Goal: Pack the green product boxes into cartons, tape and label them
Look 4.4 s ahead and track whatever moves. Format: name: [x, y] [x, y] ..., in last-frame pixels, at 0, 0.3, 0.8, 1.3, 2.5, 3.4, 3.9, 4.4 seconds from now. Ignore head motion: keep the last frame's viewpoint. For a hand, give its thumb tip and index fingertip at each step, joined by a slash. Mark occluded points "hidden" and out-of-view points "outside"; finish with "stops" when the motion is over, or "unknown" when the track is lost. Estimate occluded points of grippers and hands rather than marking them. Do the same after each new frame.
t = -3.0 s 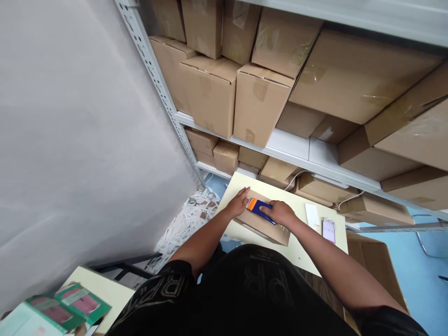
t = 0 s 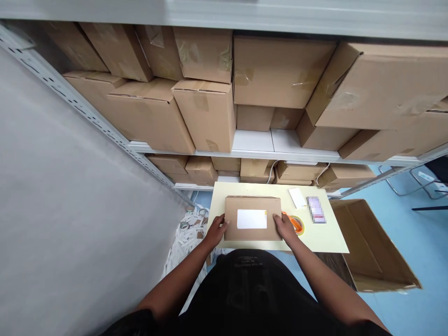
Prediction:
flat brown carton with white label: [253, 218] [250, 208] [254, 206] [255, 204] [249, 202] [249, 199] [247, 202] [254, 203]
orange and blue tape dispenser: [295, 224] [295, 224] [294, 218] [302, 229] [277, 235] [277, 238] [280, 208] [281, 217]
left hand: [227, 221]/[229, 216] [228, 213]/[228, 210] [260, 213]/[261, 214] [287, 215]/[286, 221] [241, 195]/[234, 187] [261, 226]/[253, 203] [264, 235]/[267, 214] [277, 222]/[271, 202]
right hand: [275, 214]/[274, 216] [278, 212]/[276, 215] [294, 228]/[293, 229] [299, 231]/[300, 242] [277, 230]/[269, 233] [278, 230]/[270, 234] [280, 202]/[275, 208] unknown

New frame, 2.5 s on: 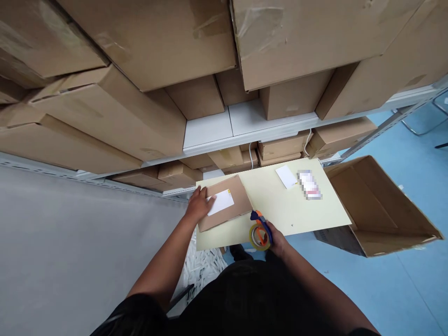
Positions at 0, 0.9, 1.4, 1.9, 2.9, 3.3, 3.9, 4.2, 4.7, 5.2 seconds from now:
flat brown carton with white label: [224, 203] [224, 199] [222, 203] [230, 202] [233, 193] [234, 192] [235, 194] [236, 195] [237, 199] [236, 219]
orange and blue tape dispenser: [260, 231] [261, 234] [261, 200] [262, 211] [264, 235] [258, 238] [282, 206] [281, 208] [277, 210] [276, 208]
left hand: [215, 197]/[208, 188] [243, 224]/[230, 201] [248, 233]/[248, 210] [259, 216]/[250, 195] [245, 219]/[239, 200] [247, 218]/[241, 199] [248, 219]/[241, 199] [246, 215]/[239, 199] [220, 186]/[216, 180] [214, 229]/[209, 232]
right hand: [265, 221]/[258, 226] [266, 221]/[259, 226] [265, 190]/[261, 197] unknown

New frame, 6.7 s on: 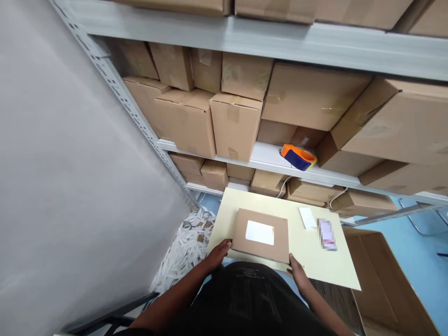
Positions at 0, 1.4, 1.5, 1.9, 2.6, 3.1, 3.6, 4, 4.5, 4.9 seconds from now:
white shipping label: hidden [313, 214] [313, 214] [311, 209] [317, 214] [312, 208] [311, 208] [295, 191] [306, 210] [297, 218]
left hand: [230, 242]/[235, 242] [307, 235]/[305, 232] [313, 232]/[310, 230] [313, 224]/[312, 223] [310, 209]/[305, 210] [307, 203]/[303, 206] [310, 207]/[305, 208] [293, 186]/[289, 188] [311, 205]/[305, 212] [291, 219]/[288, 224]
right hand: [291, 252]/[283, 254] [300, 259]/[296, 264] [306, 258]/[302, 263] [322, 260]/[316, 263] [319, 232]/[315, 232] [313, 217]/[313, 217] [308, 218]/[307, 210] [308, 218]/[307, 211] [300, 216]/[301, 206] [318, 236]/[319, 231]

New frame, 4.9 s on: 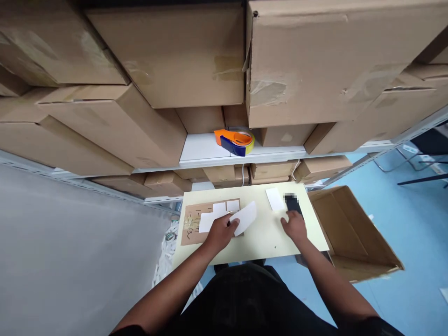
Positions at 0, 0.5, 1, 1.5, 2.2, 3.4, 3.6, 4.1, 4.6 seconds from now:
white shipping label: [244, 217] [254, 224] [255, 232] [205, 234] [169, 256] [166, 260] [170, 261] [194, 236] [195, 237]
left hand: [239, 220]/[238, 226] [249, 226]/[245, 236] [258, 230]/[258, 236] [185, 260]/[192, 258] [149, 281]/[156, 282] [159, 271]/[159, 273] [142, 274]/[142, 277] [142, 260]/[149, 254] [184, 217]/[191, 231]
right hand: [283, 218]/[284, 212] [294, 214]/[296, 209] [256, 231]/[252, 221] [198, 250]/[204, 252] [166, 272]/[173, 272] [183, 246]/[186, 254] [189, 243]/[192, 249] [204, 233]/[210, 235] [212, 251]/[207, 245]

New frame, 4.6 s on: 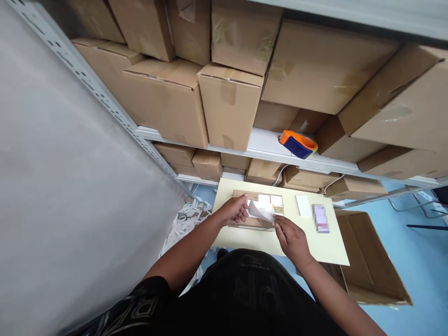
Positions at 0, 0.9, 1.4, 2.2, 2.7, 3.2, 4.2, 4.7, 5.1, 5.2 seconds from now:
brown carton with handwriting and labels: [258, 209] [258, 209] [258, 209] [314, 226] [447, 290] [435, 281] hidden hidden hidden hidden
white shipping label: [261, 212] [259, 208] [256, 209] [317, 223] outside [439, 279] hidden hidden hidden hidden
left hand: [249, 193]/[248, 208] [248, 204]/[250, 204] [242, 208]/[242, 201] [291, 224]/[285, 209] [424, 263]/[407, 245] [424, 249]/[413, 244] [359, 284]/[352, 279] outside outside outside
right hand: [276, 227]/[270, 221] [269, 216]/[265, 212] [272, 216]/[270, 212] [352, 254]/[334, 253] outside [444, 324]/[435, 323] [395, 267]/[382, 264] [314, 287]/[306, 277] [255, 317]/[253, 302] [239, 314]/[239, 300]

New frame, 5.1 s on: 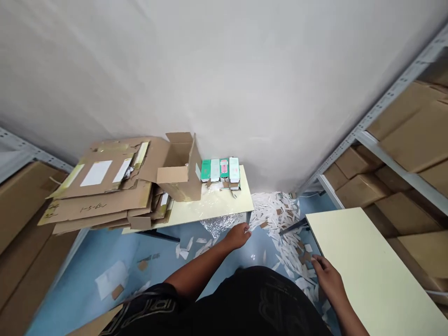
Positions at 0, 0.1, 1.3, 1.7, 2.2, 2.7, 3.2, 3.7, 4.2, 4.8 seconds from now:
green product box: [234, 170] [234, 170] [235, 162] [279, 183] [363, 242] [374, 256] [378, 250] [378, 248] [374, 249] [372, 239]
pink bottle with silver cap: hidden hidden hidden hidden hidden hidden [378, 248] [376, 249] [378, 250] outside
left hand: [251, 233]/[251, 231] [246, 224]/[245, 222] [237, 168]/[230, 161] [276, 184]/[281, 177] [373, 226]/[370, 224] [386, 252]/[385, 251] [364, 249]/[395, 249] [367, 251]/[396, 254] [363, 253]/[387, 251] [374, 237]/[377, 225]
right hand: [312, 259]/[311, 258] [304, 244]/[303, 245] [275, 200]/[275, 205] [285, 192]/[284, 176] [355, 246]/[365, 243] [355, 256]/[368, 256] [390, 264]/[385, 258] [374, 251]/[380, 257] [374, 250]/[382, 253] outside

